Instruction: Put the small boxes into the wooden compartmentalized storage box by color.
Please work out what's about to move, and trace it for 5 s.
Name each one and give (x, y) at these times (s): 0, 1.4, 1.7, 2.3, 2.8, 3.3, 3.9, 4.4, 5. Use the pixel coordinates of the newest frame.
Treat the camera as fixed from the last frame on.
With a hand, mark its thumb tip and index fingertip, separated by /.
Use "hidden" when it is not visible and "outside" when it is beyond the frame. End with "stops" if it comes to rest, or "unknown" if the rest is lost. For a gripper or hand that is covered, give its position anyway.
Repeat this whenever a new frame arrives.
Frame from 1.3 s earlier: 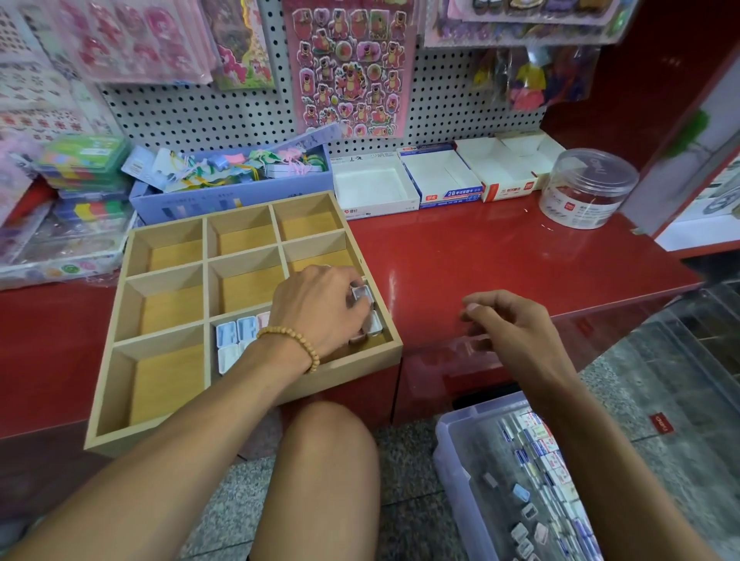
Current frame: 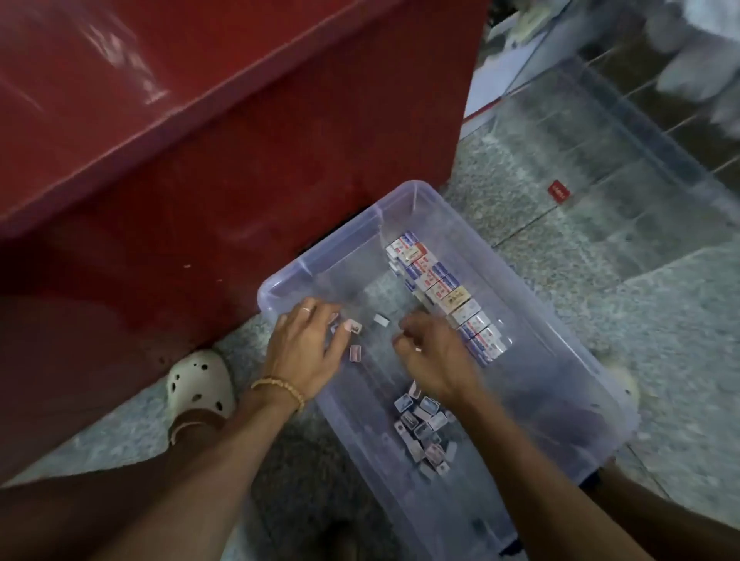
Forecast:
small pink box: hidden hidden hidden (360, 315) (369, 305) (361, 325) (343, 232) (130, 64) outside
small pale white box: hidden hidden hidden hidden hidden hidden (356, 263) (224, 136) outside
small pink box: hidden hidden hidden hidden hidden (373, 331) (389, 267) (281, 164) outside
small light blue box: hidden hidden hidden hidden hidden (366, 309) (361, 230) (232, 76) outside
small white box with a hole: hidden hidden hidden hidden hidden (383, 341) (407, 287) (308, 217) outside
left hand: (349, 321)/(339, 318) (344, 325)/(339, 321) (344, 325)/(339, 322) (343, 324)/(338, 322) (344, 325)/(338, 323) (343, 325)/(338, 321) (351, 240)/(359, 229) (178, 91)/outside outside
right hand: (396, 334)/(394, 334) (357, 345)/(348, 328) (361, 348)/(354, 321) (371, 341)/(356, 323) (366, 318)/(356, 308) (361, 316)/(356, 310) (360, 241)/(350, 220) (223, 117)/(167, 35) outside

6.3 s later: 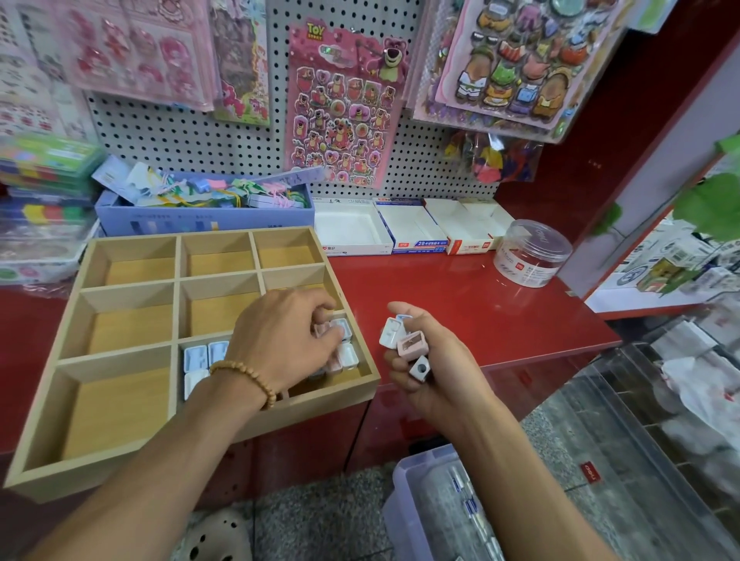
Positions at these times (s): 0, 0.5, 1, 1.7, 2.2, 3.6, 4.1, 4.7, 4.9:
small pale white box: (392, 333) (349, 327) (307, 338) hidden hidden (306, 335) (306, 335) (306, 335) hidden
small pink box: (412, 345) (379, 338) (399, 340) (387, 333) (375, 329) (282, 336) (288, 339) (288, 337) hidden
small light blue box: (404, 319) (397, 324) (390, 328) (377, 316) hidden (370, 324) (373, 325) (369, 332) (362, 333)
small light blue box: hidden hidden hidden hidden hidden (390, 315) (399, 324) (399, 330) (394, 330)
small white box with a hole: (420, 369) (388, 361) (405, 362) (393, 355) (381, 354) (383, 352) (393, 361) (395, 368) (393, 369)
left hand: (343, 322)/(340, 299) (348, 343)/(357, 312) (323, 345)/(315, 325) (358, 323)/(351, 308) (381, 331)/(383, 329) (297, 347)/(293, 324) (299, 351)/(298, 325) (310, 344)/(302, 325) (359, 352)/(356, 313)
right hand: (396, 326)/(380, 310) (361, 318)/(342, 313) (390, 317)/(375, 313) (378, 310)/(362, 302) (371, 315)/(353, 305) (360, 302)/(356, 314) (371, 317)/(362, 321) (364, 324)/(358, 328) (359, 326)/(354, 328)

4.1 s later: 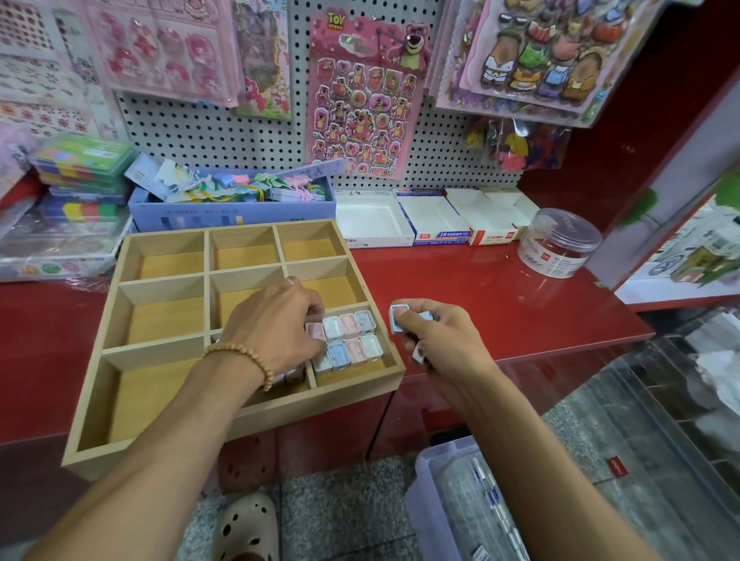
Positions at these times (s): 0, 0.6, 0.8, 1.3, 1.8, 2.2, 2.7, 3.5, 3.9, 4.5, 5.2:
small light blue box: (398, 317) (394, 324) (388, 325) (375, 321) (370, 340) stops
small light blue box: (424, 316) (425, 322) (420, 322) (420, 320) (444, 340) (441, 333) (405, 323) (366, 303) (351, 331) (355, 344) (357, 345)
small white box with a hole: (419, 353) (420, 359) (419, 360) (419, 361) (448, 360) (445, 360) (416, 356) (390, 344) (416, 326) (424, 339) (387, 330)
left hand: (325, 342)/(324, 317) (336, 335)/(328, 317) (385, 343)/(381, 305) (385, 340)/(386, 318) (386, 351)/(375, 326) (378, 349)/(375, 329) (393, 326)/(405, 303) (368, 317)/(371, 293) (360, 350)/(362, 318) (370, 353)/(358, 325) (399, 345)/(398, 319)
right hand: (395, 309)/(387, 313) (389, 316)/(383, 320) (385, 318)/(379, 320) (389, 310)/(384, 326) (438, 330)/(417, 327) (433, 345)/(417, 335) (393, 327)/(388, 330) (373, 315)/(372, 325) (406, 325)/(407, 318) (412, 334)/(419, 330) (383, 322)/(385, 332)

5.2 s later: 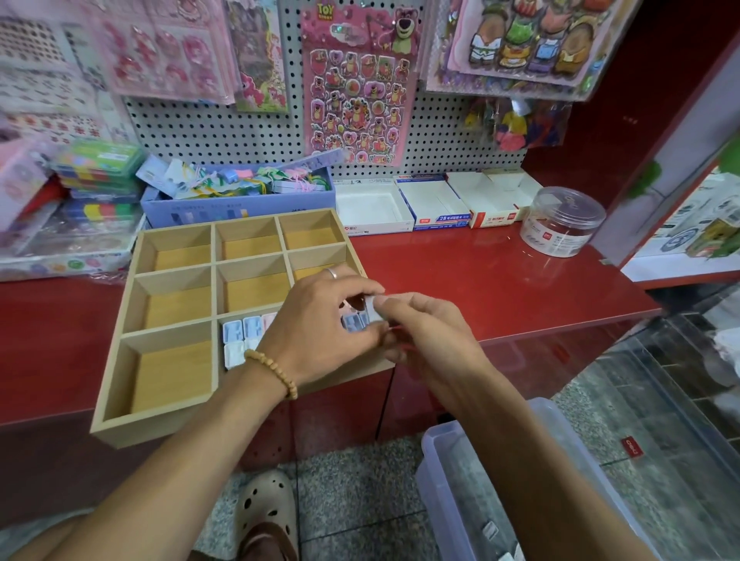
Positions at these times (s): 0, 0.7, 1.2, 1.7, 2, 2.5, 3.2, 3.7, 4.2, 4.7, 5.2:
small white box with a hole: (373, 308) (328, 323) (335, 329) stops
left hand: (386, 322)/(387, 298) (340, 333)/(336, 302) (353, 334)/(344, 305) (388, 344)/(384, 328) (468, 442)/(471, 428) (516, 484)/(508, 479) (490, 481)/(478, 476) stops
right hand: (373, 302)/(375, 311) (404, 311)/(398, 312) (452, 324)/(437, 322) (482, 334)/(467, 329) (549, 383)/(533, 378) (579, 552)/(568, 558) outside (451, 542)/(474, 523) (438, 522)/(450, 483) (447, 512)/(459, 506) (457, 526)/(459, 505)

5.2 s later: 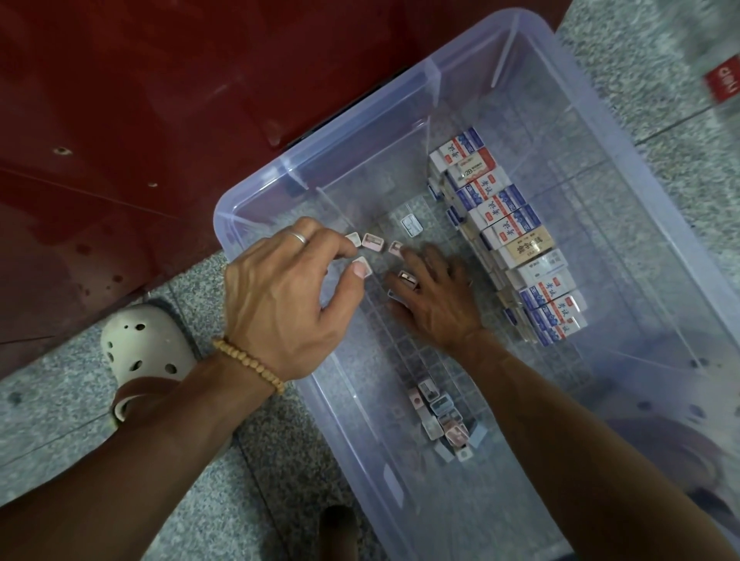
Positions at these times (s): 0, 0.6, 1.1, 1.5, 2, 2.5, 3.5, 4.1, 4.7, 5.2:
small light blue box: (394, 296) (394, 284) (390, 269) (392, 265) (402, 258) (448, 238) hidden hidden hidden hidden
left hand: (359, 254)/(351, 252) (356, 257)/(348, 262) (354, 258)/(350, 268) (350, 263)/(350, 270) (351, 265)/(347, 271) (359, 254)/(355, 250) unknown
right hand: (396, 297)/(398, 272) (396, 289)/(408, 273) (404, 281)/(404, 261) (398, 276)/(404, 261) (400, 265)/(399, 259) (434, 245)/(403, 238) unknown

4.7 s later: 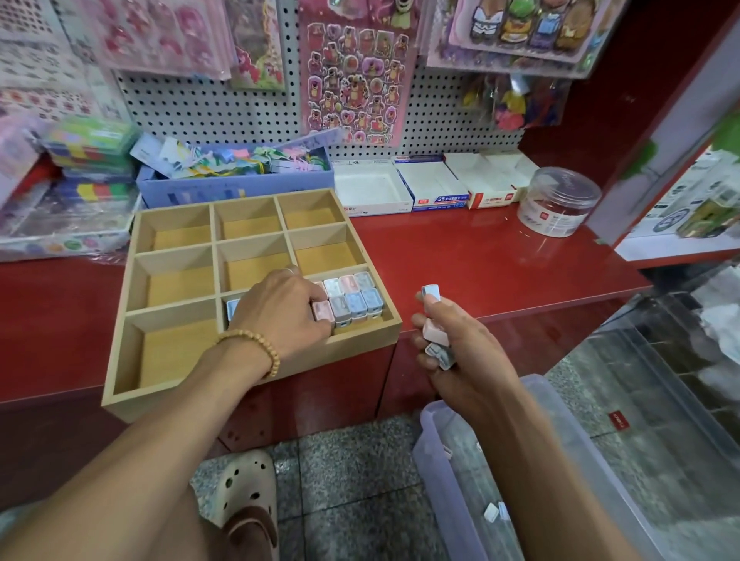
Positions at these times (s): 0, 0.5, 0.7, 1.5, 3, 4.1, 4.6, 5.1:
small light blue box: (430, 294) (401, 297) (361, 288) (193, 278) hidden (205, 324) stops
small pink box: (435, 333) (413, 341) (378, 334) (251, 283) (234, 294) (177, 329) (187, 335) (178, 329)
small gray and pink boxes: (439, 355) (421, 363) (391, 356) (269, 305) (260, 315) (267, 304) (269, 304) (253, 299)
left hand: (332, 316)/(328, 294) (343, 299)/(340, 271) (354, 310)/(353, 266) (207, 297)/(202, 267) (243, 306)/(233, 286) (186, 337)/(198, 312) (196, 342)/(196, 323) (186, 296)/(182, 291)
right hand: (418, 299)/(411, 300) (398, 298)/(374, 301) (362, 286)/(335, 293) (231, 253)/(232, 267) (230, 268)/(214, 276) (239, 267)/(229, 269) (254, 271)/(237, 267) (248, 290)/(233, 262)

